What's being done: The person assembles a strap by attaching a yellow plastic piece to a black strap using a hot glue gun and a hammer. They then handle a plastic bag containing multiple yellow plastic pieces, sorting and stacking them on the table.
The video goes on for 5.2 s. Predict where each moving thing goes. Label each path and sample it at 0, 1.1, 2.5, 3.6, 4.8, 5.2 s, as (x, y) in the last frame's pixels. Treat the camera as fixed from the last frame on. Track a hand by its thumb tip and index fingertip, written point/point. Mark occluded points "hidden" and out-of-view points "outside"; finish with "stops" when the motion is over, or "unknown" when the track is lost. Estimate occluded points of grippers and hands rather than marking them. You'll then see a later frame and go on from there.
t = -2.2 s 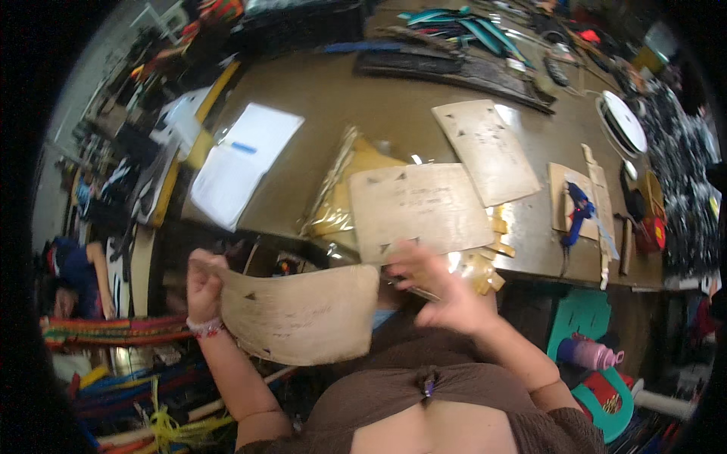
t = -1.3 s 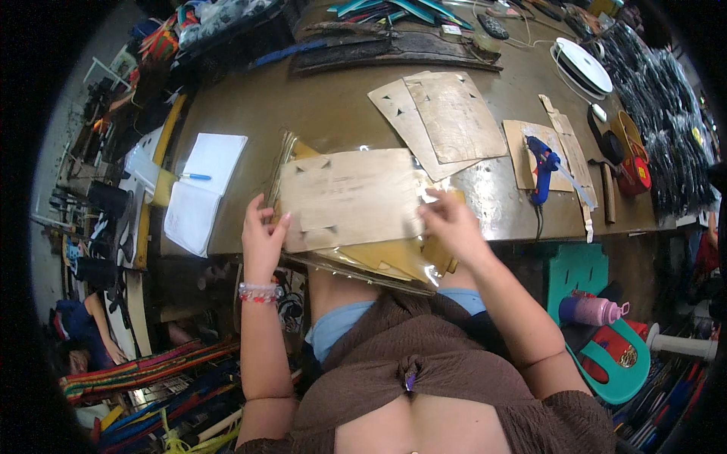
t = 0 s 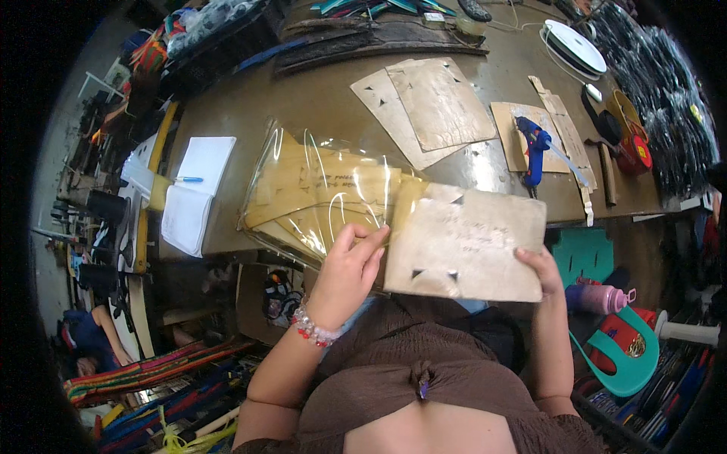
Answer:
clear plastic bag of yellow pattern pieces: (335, 202) (327, 174) (347, 184) (306, 191) (307, 196) (295, 197)
left hand: (380, 254)/(385, 228) (268, 235)/(269, 230) (309, 210)/(314, 177) (259, 197)/(264, 169) (263, 210)/(291, 165) (240, 201)/(259, 172)
right hand: (518, 253)/(510, 236) (387, 250)/(381, 224) (406, 231)/(386, 216) (385, 226)/(359, 198) (408, 207)/(393, 189) (314, 132)/(310, 121)

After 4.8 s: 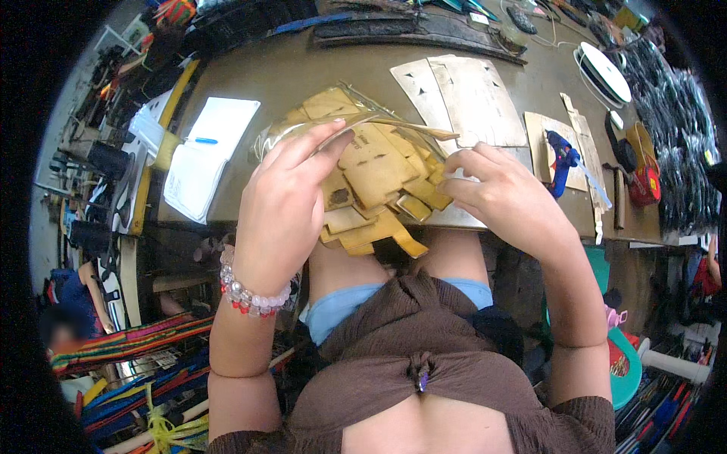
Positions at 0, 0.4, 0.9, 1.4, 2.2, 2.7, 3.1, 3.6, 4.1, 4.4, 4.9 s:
clear plastic bag of yellow pattern pieces: (358, 170) (352, 168) (333, 177) (312, 172) (315, 163) (314, 174) (316, 173) (320, 170) (315, 169) (311, 168) (298, 165)
left hand: (302, 178)/(343, 134) (279, 164)/(309, 135) (291, 139)/(277, 110) (296, 112)/(280, 101) (279, 118)/(268, 102) (287, 115)/(277, 97) (291, 112)/(278, 97) (291, 112)/(279, 97) (287, 107)/(275, 92) (281, 104)/(271, 99) (252, 168)/(236, 112)
right hand: (456, 200)/(445, 179) (385, 104)/(385, 92) (315, 94)/(307, 82) (364, 181)/(353, 175) (338, 170)/(347, 163) (366, 150)/(359, 139) (354, 156)/(336, 125) (363, 141)/(354, 137) (359, 137)/(337, 117) (345, 136)/(336, 120) (345, 132)/(338, 118)

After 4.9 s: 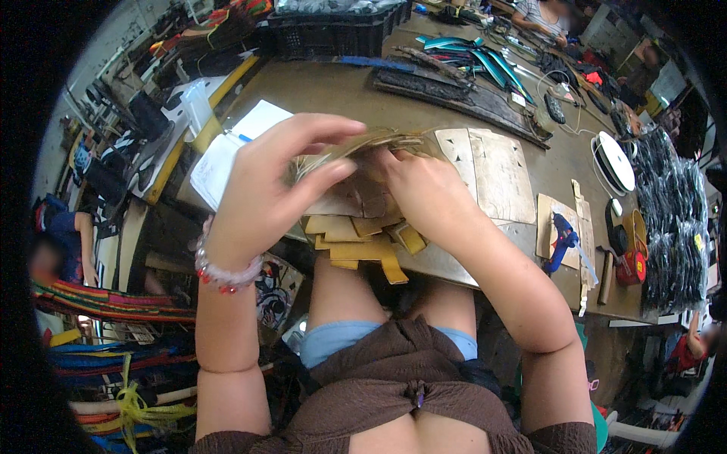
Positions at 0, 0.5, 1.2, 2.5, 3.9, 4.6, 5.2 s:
clear plastic bag of yellow pattern pieces: (363, 199) (357, 168) (458, 155) (436, 200) (453, 148) (435, 205) (433, 158)
yellow pattern piece with looped tab: hidden hidden hidden hidden (509, 170) (490, 202) (551, 96)
left hand: (344, 191)/(340, 136) (327, 183)/(307, 151) (423, 106)/(409, 48) (399, 329)/(417, 298) (425, 262)/(394, 94) (348, 324)/(379, 317) (383, 229)/(389, 211)
right hand: (400, 181)/(396, 167) (406, 171)/(404, 165) (526, 102)/(512, 95) (470, 233)/(483, 175) (527, 188)/(538, 138) (534, 196)/(561, 171) (622, 85)/(637, 83)

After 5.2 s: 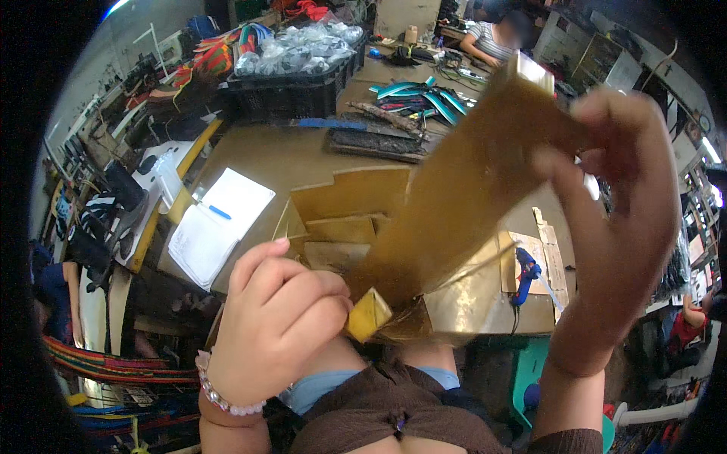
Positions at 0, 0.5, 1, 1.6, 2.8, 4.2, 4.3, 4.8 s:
clear plastic bag of yellow pattern pieces: (369, 255) (394, 269) (381, 291) (371, 283) (403, 331) (369, 265) stops
yellow pattern piece with looped tab: (466, 193) (412, 308) (423, 373) (434, 352) (426, 394) hidden hidden hidden
left hand: (334, 321)/(335, 309) (357, 338)/(362, 293) (369, 390)/(375, 407) (380, 363)/(396, 372) (380, 396)/(393, 419) (371, 345)/(376, 333) (377, 338)/(374, 325) (416, 338)/(413, 320)
right hand: (548, 157)/(566, 147) (452, 336)/(453, 313) (453, 324)/(453, 305) (427, 295)/(425, 284) (582, 300)/(609, 295) (467, 310)/(462, 305) (457, 310)/(453, 306) (422, 331)/(423, 323)

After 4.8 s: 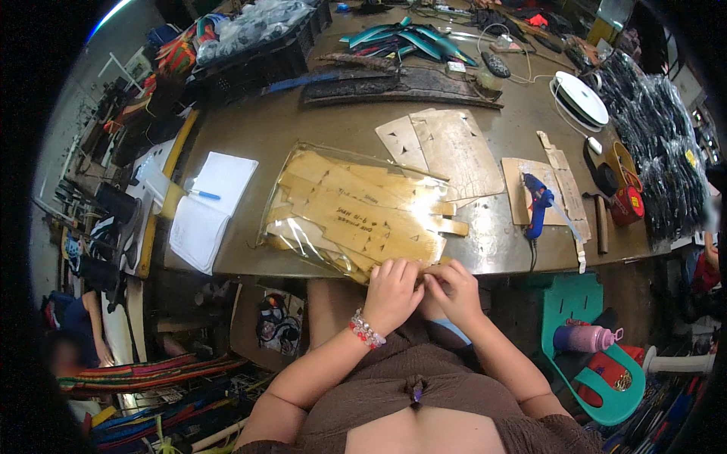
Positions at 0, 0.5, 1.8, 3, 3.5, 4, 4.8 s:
clear plastic bag of yellow pattern pieces: (356, 213) (357, 214) (311, 237) (350, 223) (350, 218) (355, 218) (359, 219)
long yellow pattern piece with forked end: (358, 224) (351, 220) (381, 216) (242, 249) (242, 225) (254, 214) (253, 219)
yellow rectangular pattern piece with tab: hidden hidden hidden (335, 212) (335, 212) (347, 202) (380, 203)
left hand: (423, 286)/(418, 267) (406, 294)/(404, 283) (404, 359)/(407, 282) (237, 259)/(246, 247) (242, 237)/(245, 223) (257, 234)/(258, 221) (256, 233)/(257, 219)
right hand: (428, 278)/(428, 269) (400, 268)/(408, 215) (467, 321)/(459, 265) (420, 243)/(402, 240) (376, 271)/(386, 232) (380, 252)/(392, 211) (428, 256)/(426, 212)

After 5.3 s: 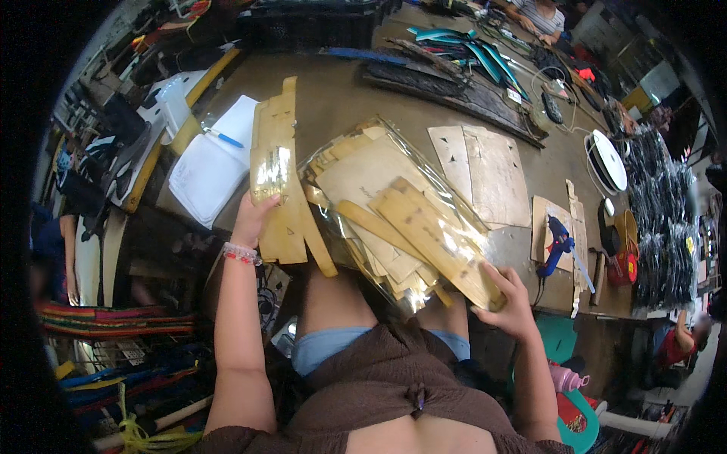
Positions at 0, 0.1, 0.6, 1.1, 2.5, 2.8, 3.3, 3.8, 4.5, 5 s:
clear plastic bag of yellow pattern pieces: (392, 213) (392, 213) (388, 216) (383, 207) (363, 219) (362, 216) (373, 212) (374, 212) (376, 209) (353, 184)
long yellow pattern piece with forked end: (277, 179) (280, 177) (274, 178) (272, 175) (328, 219) (328, 219) (328, 219) (328, 219) (328, 219) hidden
yellow rectangular pattern piece with tab: (437, 242) (417, 229) (391, 227) (388, 225) (351, 219) (344, 219) (366, 214) (363, 201) (362, 188) hidden
left hand: (277, 197)/(279, 183) (276, 195)/(278, 181) (267, 195)/(270, 183) (265, 198)/(266, 183) (384, 344)/(389, 335) (375, 308)/(371, 279) (405, 283)/(393, 231) (394, 271)/(385, 223) (386, 246)/(393, 204) (357, 167)/(379, 147)
right hand: (473, 311)/(483, 263) (455, 301)/(470, 251) (439, 279)/(429, 264) (424, 250)/(422, 237) (367, 274)/(354, 239) (380, 295)/(378, 250) (410, 240)/(415, 220) (441, 326)/(443, 310) (397, 317)/(396, 295) (391, 228)/(372, 199)

